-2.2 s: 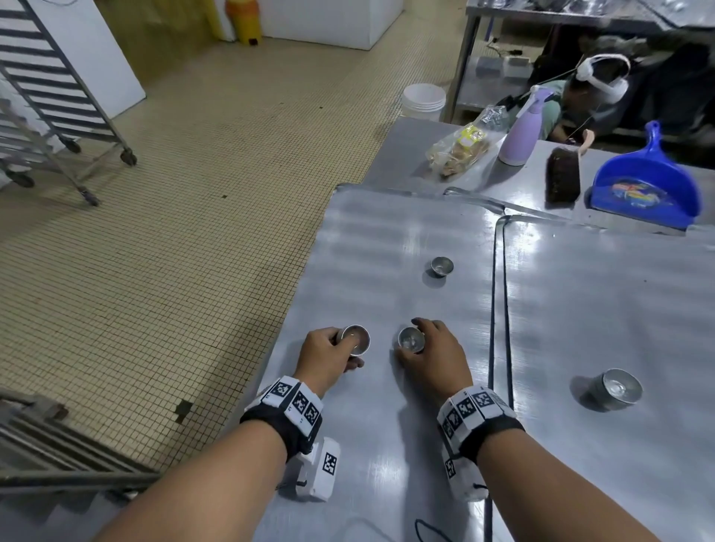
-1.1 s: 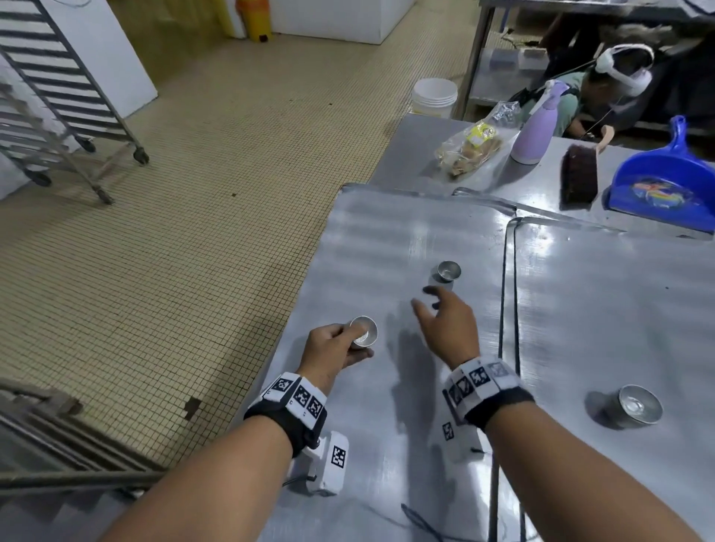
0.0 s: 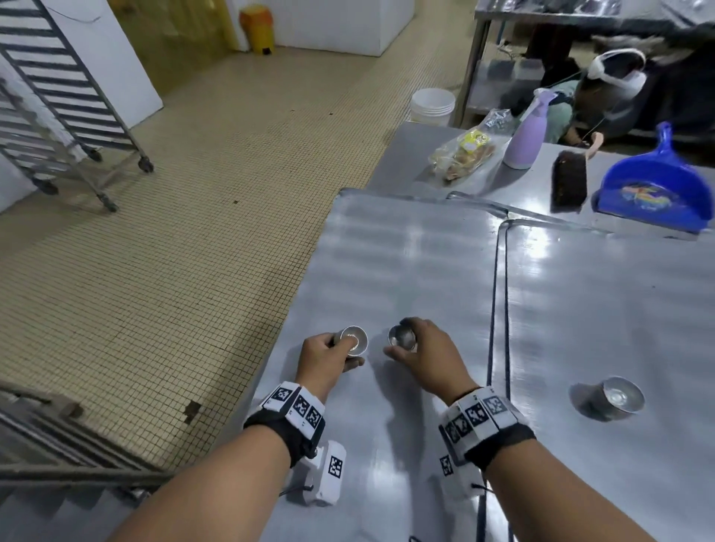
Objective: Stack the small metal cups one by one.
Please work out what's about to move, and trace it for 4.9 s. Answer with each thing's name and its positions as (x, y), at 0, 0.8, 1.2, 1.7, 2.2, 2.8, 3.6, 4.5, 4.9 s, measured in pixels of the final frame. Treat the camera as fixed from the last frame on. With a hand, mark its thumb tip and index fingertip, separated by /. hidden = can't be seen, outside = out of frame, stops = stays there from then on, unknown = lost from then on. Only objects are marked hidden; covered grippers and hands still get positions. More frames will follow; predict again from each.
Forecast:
small metal cup: (353, 341) (403, 358) (446, 368) (463, 411) (601, 473) outside outside outside outside
stack of small metal cups: (618, 398) (618, 398) (610, 412) (600, 431) outside outside outside outside outside
left hand: (351, 343)/(352, 351) (408, 353)/(407, 361) (447, 366)/(451, 367) (489, 399)/(470, 402) (630, 521)/(609, 476) outside outside outside outside
right hand: (388, 349)/(399, 330) (431, 364)/(443, 332) (568, 387)/(599, 356) (583, 444)/(595, 414) outside/(713, 539) outside outside outside outside

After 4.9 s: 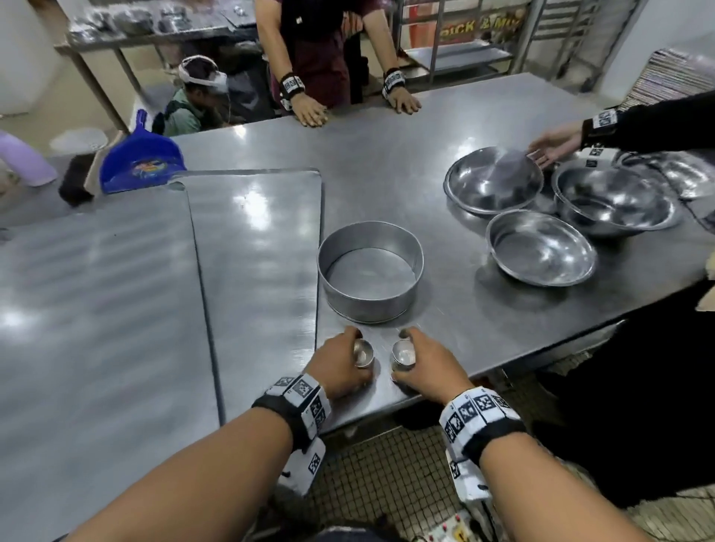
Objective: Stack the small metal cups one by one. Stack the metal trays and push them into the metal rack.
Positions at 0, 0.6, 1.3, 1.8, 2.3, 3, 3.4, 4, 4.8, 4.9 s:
small metal cup: (362, 353) (394, 357) stops
stack of small metal cups: (403, 353) (422, 351) stops
round metal cake pan: (371, 270) (371, 270) (371, 270) (372, 270) (382, 285) (374, 288) stops
flat metal tray: (95, 335) (95, 335) (95, 335) (95, 335) (95, 335) (95, 335) (95, 335) (80, 344) (89, 338) (89, 337)
left hand: (375, 370)/(362, 345) (408, 376)/(396, 351) (376, 361)/(372, 339) (356, 306)/(343, 293) (370, 325)/(359, 318) (187, 318)/(181, 320) outside outside outside outside
right hand: (392, 376)/(399, 335) (418, 376)/(417, 340) (446, 359)/(436, 329) (403, 297)/(408, 287) (419, 317)/(426, 307) (252, 290)/(266, 279) (157, 309)/(180, 297) (176, 300)/(199, 281) (177, 303)/(187, 291) (178, 305)/(189, 291)

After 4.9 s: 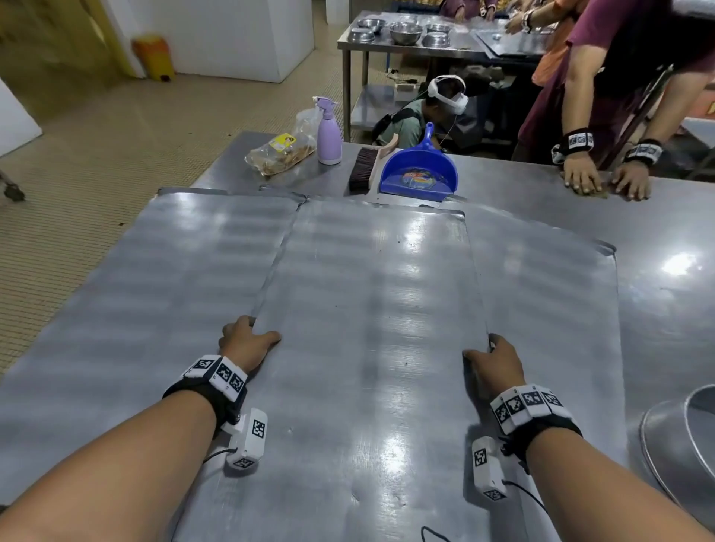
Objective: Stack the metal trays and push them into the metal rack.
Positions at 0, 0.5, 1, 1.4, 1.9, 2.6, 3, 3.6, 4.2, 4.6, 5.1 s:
flat metal tray: (371, 341) (388, 355) (455, 358) (483, 337) (495, 335) (493, 341) (496, 337) (500, 337) (502, 350) (476, 363) (467, 374)
flat metal tray: (547, 324) (547, 324) (547, 324) (547, 324) (547, 324) (547, 324) (547, 324) (435, 513) (450, 537) outside outside
left hand: (281, 335)/(260, 330) (301, 338)/(284, 329) (368, 319)/(352, 307) (401, 293)/(386, 281) (416, 292)/(400, 282) (400, 310)/(385, 294) (384, 341)/(371, 323) (374, 365)/(370, 345) (370, 378)/(367, 352) (348, 410)/(350, 387) (349, 441)/(332, 404)
right hand: (468, 354)/(476, 342) (489, 376)/(499, 363) (567, 392)/(576, 382) (595, 373)/(601, 365) (601, 367)/(612, 366) (586, 394)/(611, 393) (584, 441)/(610, 446) (588, 476)/(603, 470) (605, 486)/(620, 460) (596, 489)/(600, 463) (588, 489)/(595, 474)

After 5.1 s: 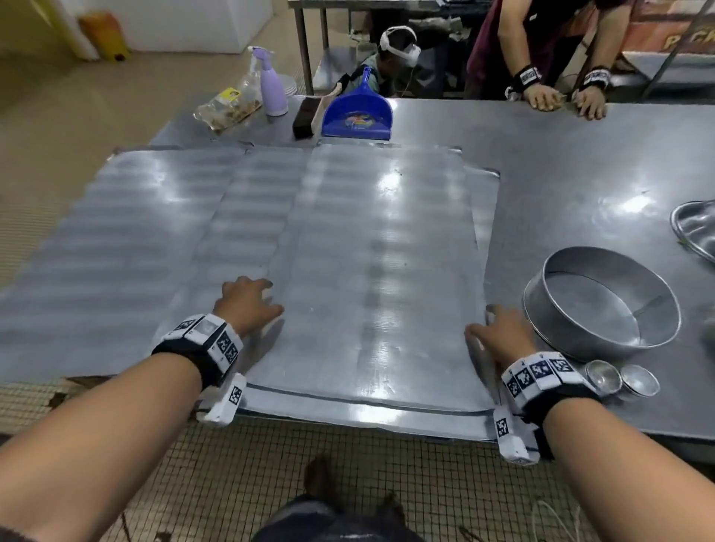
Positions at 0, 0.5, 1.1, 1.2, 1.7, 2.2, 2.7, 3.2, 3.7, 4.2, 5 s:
flat metal tray: (378, 259) (368, 256) (359, 267) (356, 268) (371, 269) (381, 275) (384, 280) (392, 298) (355, 289) (65, 233) outside
left hand: (280, 312)/(269, 291) (331, 425)/(323, 388) (329, 422)/(321, 414) (328, 419)/(323, 405) (277, 312)/(257, 303) (278, 323)/(272, 323) (263, 320)/(257, 304) (271, 302)/(254, 320) (222, 337)/(212, 331) outside unknown
right hand: (468, 330)/(478, 322) (374, 422)/(384, 393) (364, 428)/(374, 419) (361, 424)/(373, 407) (473, 335)/(488, 333) (482, 338)/(484, 333) (507, 333)/(508, 332) (527, 319)/(534, 340) (497, 299)/(498, 318) (250, 200)/(268, 208) outside

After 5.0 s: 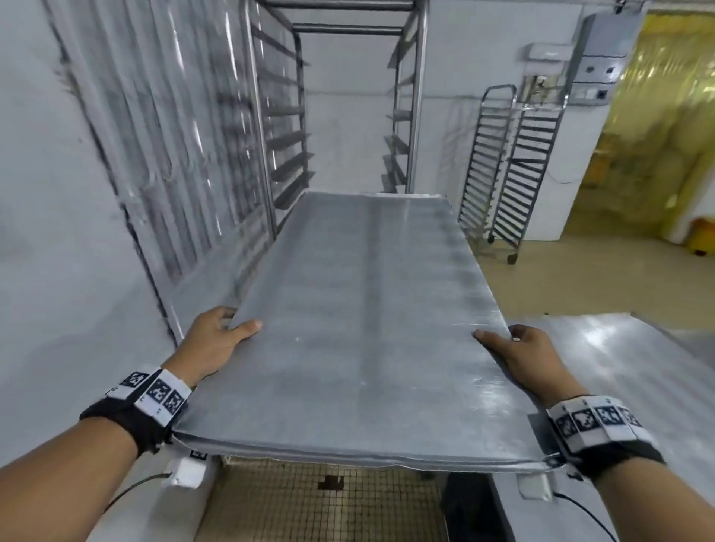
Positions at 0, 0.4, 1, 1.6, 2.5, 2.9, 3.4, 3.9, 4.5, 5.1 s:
flat metal tray: (371, 307) (324, 263) (336, 229) (341, 206) (336, 191) (338, 190) (339, 180) (339, 175) (385, 193) hidden
left hand: (263, 322)/(254, 317) (241, 278)/(229, 271) (273, 246)/(269, 245) (290, 219)/(287, 223) (307, 216)/(303, 212) (320, 236)/(324, 229) (324, 215)/(323, 218) (331, 209)/(332, 210) (447, 270)/(453, 271) (581, 428)/(590, 418)
right hand: (480, 330)/(491, 343) (407, 280)/(429, 291) (394, 244)/(404, 253) (390, 218)/(398, 224) (367, 213)/(377, 213) (345, 233)/(347, 228) (347, 217)/(348, 217) (356, 210)/(357, 207) (474, 298)/(482, 306) outside

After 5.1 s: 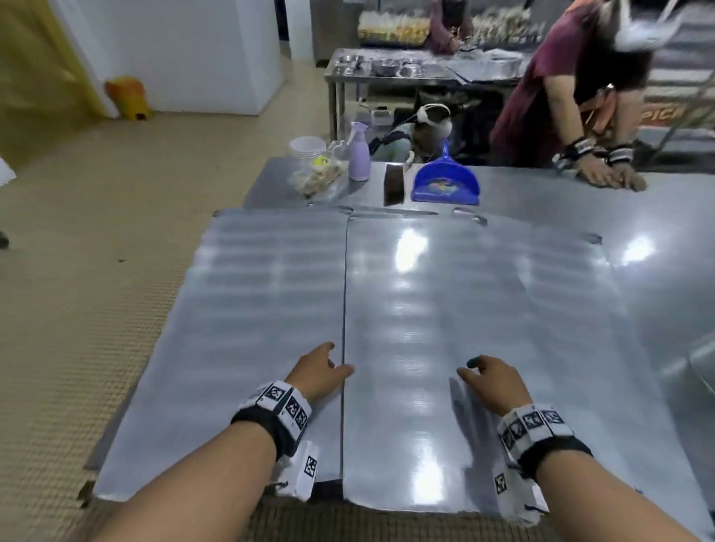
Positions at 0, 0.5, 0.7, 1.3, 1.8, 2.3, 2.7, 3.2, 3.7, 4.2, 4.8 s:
flat metal tray: (436, 341) (433, 328) (432, 321) (484, 314) (535, 313) (537, 320) (539, 331) (540, 335) (544, 335) (577, 351) (630, 429)
flat metal tray: (592, 346) (592, 346) (592, 346) (592, 346) (592, 346) (592, 346) (592, 346) (592, 346) (492, 484) (517, 473) outside
left hand: (353, 365)/(332, 343) (364, 315)/(350, 308) (366, 310)/(354, 302) (410, 301)/(399, 289) (456, 284)/(444, 269) (447, 309)/(441, 310) (443, 321)/(435, 320) (451, 357)/(429, 347) (449, 390)/(422, 375) (465, 402)/(439, 387) (517, 509)/(482, 478)
right hand: (458, 370)/(465, 366) (520, 338)/(530, 334) (523, 328)/(536, 325) (568, 321)/(572, 314) (630, 337)/(632, 331) (635, 346)/(640, 349) (638, 361)/(638, 361) (641, 417)/(656, 419) (663, 476)/(700, 478) (709, 473)/outside outside

